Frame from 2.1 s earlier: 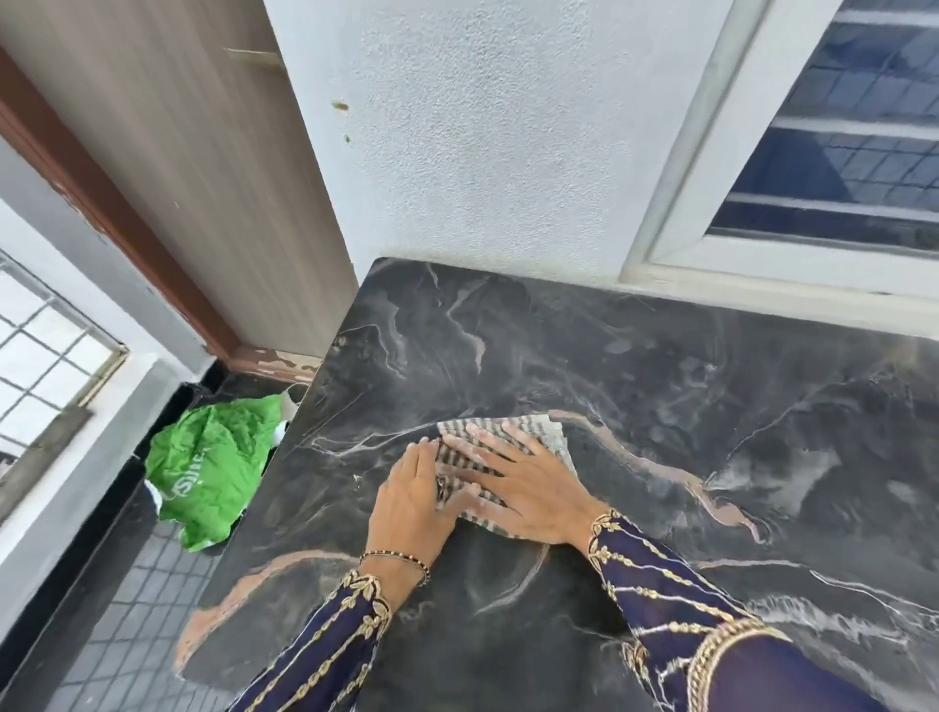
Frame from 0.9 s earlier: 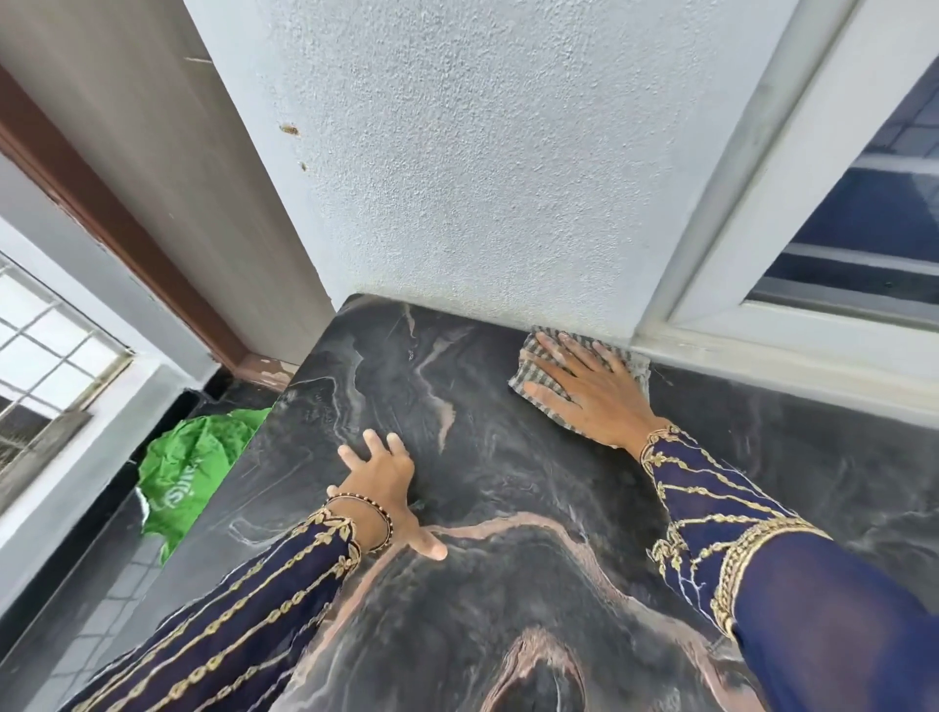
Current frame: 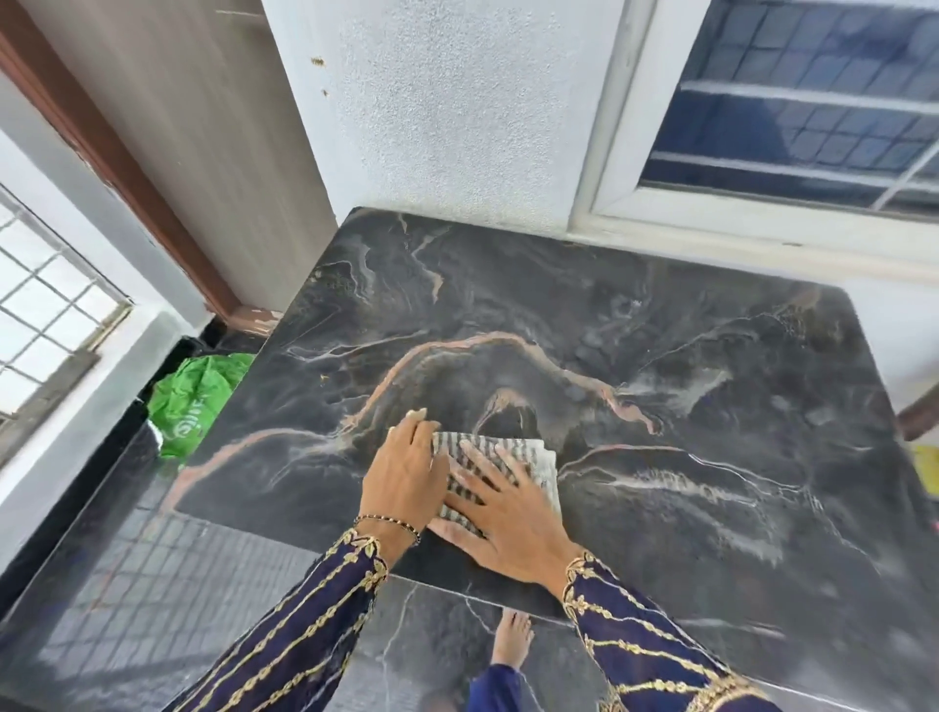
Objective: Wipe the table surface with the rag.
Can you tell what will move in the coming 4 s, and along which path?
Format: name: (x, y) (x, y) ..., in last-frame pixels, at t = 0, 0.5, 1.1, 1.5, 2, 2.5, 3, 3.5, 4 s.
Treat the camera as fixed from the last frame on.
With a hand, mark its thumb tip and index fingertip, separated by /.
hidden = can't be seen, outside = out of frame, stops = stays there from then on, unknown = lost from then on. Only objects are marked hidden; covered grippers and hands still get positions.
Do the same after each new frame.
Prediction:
checkered rag: (496, 477) (550, 554) (581, 348) (578, 269) (615, 266) (645, 301) (638, 470) (705, 618) (729, 476)
left hand: (438, 451)/(434, 425) (482, 472)/(476, 452) (574, 364)/(514, 313) (553, 363)/(510, 315) (561, 381)/(514, 315) (565, 381)/(512, 321) (582, 481)/(580, 435) (629, 530)/(620, 500) (685, 477)/(659, 440)
right hand: (438, 516)/(438, 494) (511, 606)/(482, 556) (541, 367)/(528, 328) (545, 280)/(535, 251) (588, 273)/(573, 247) (600, 323)/(593, 289) (588, 507)/(565, 479) (662, 663)/(627, 605) (686, 495)/(656, 448)

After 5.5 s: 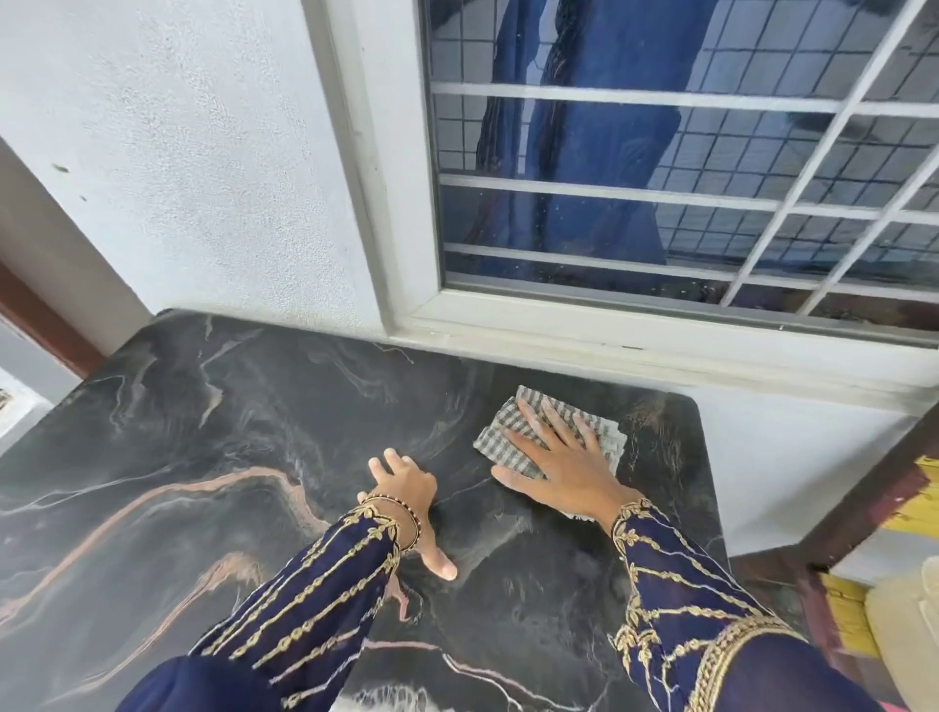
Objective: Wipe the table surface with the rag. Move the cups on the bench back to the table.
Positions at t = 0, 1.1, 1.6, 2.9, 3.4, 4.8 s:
checkered rag: (550, 445) outside outside (619, 416) (649, 426) outside
left hand: (450, 575)/(403, 466) outside outside (641, 572)/(570, 464) (641, 577)/(571, 475) outside
right hand: (498, 471)/(498, 422) outside outside (614, 432)/(596, 398) (637, 431)/(642, 399) outside

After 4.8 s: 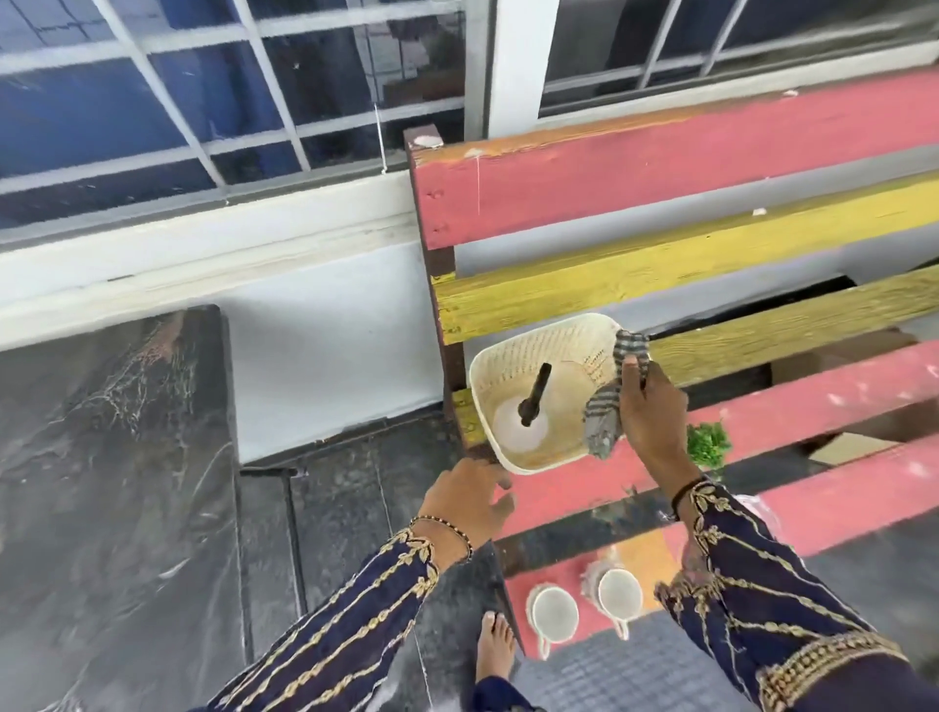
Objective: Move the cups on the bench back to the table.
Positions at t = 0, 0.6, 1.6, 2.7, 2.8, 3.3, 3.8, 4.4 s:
checkered rag: (613, 393) (580, 406) stops
white cup: (553, 614) (553, 614) (547, 608) outside outside outside outside outside
white cup: (616, 593) (616, 593) (599, 590) outside outside outside outside outside
left hand: (510, 492)/(508, 488) (539, 555)/(537, 535) (531, 595)/(527, 575) outside outside outside outside outside
right hand: (631, 362)/(631, 385) (621, 459)/(625, 446) (582, 613)/(603, 562) outside outside outside outside outside

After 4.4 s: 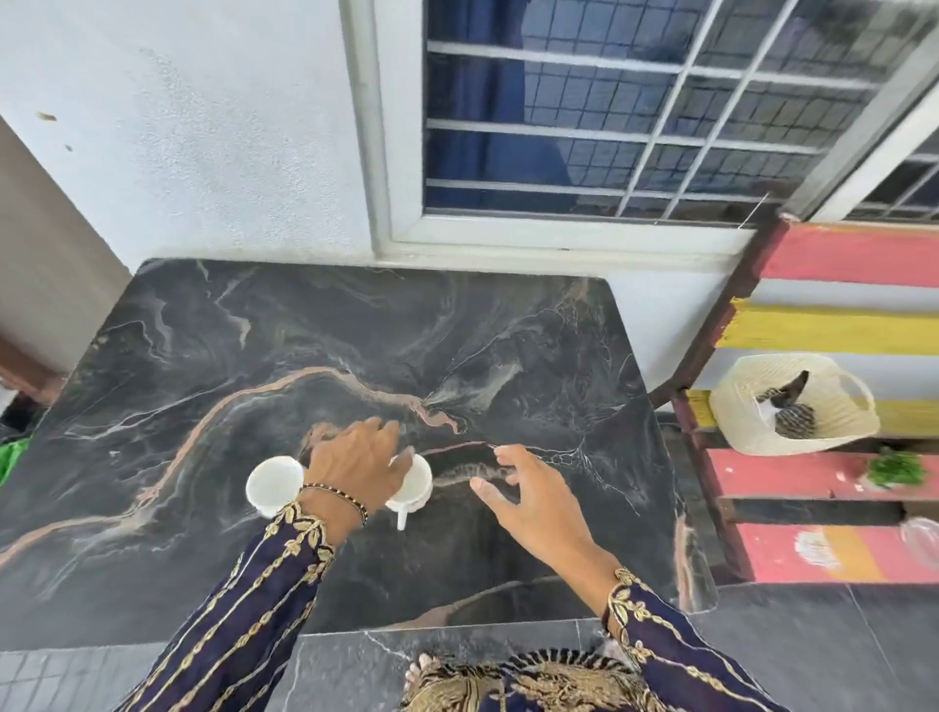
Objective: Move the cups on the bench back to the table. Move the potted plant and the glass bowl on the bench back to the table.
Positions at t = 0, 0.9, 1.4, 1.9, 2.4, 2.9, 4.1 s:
small green potted plant: (892, 471) (892, 471) (892, 471) (895, 471) (859, 491) (811, 452) (467, 303)
clear glass bowl: (923, 540) (923, 540) (923, 540) (925, 538) (891, 541) (847, 493) (536, 336)
left hand: (412, 437)/(397, 431) (837, 450)/(813, 445) (904, 476)/(907, 458) (894, 480)/(918, 467) (876, 493)/(879, 479) (843, 462)/(838, 436) (476, 300)/(474, 276)
right hand: (474, 476)/(493, 450) (831, 475)/(829, 465) (907, 532)/(916, 525) (900, 546)/(918, 518) (867, 554)/(882, 522) (817, 510)/(827, 459) (520, 365)/(518, 312)

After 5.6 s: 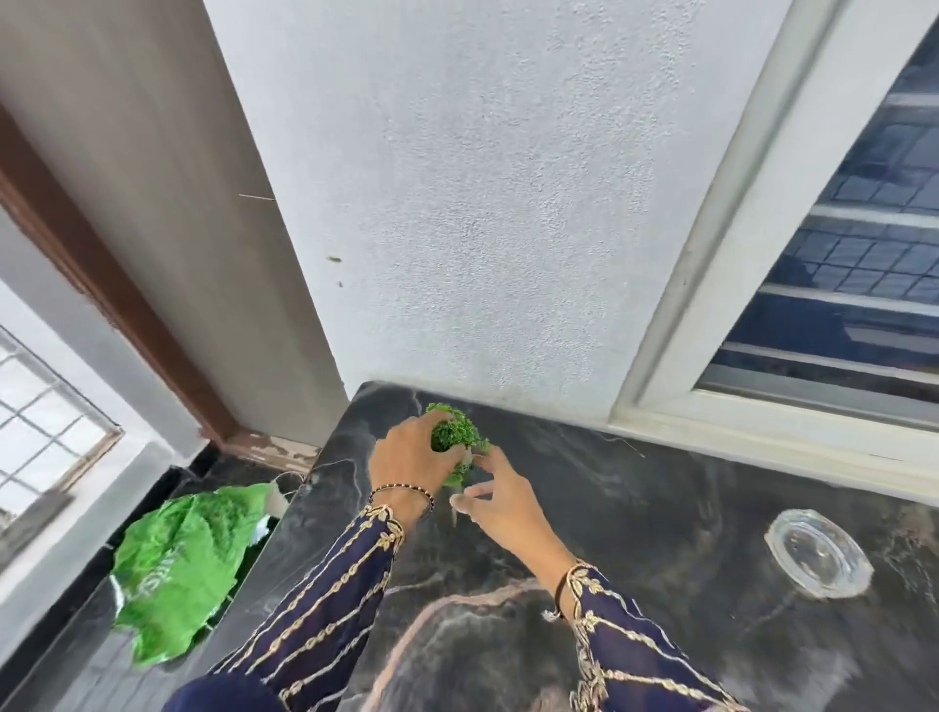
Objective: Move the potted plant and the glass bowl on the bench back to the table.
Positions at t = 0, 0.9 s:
small green potted plant: (453, 439) (431, 436)
left hand: (466, 442)/(456, 412) (434, 455)/(425, 410)
right hand: (454, 496)/(470, 454) (470, 512)/(492, 470)

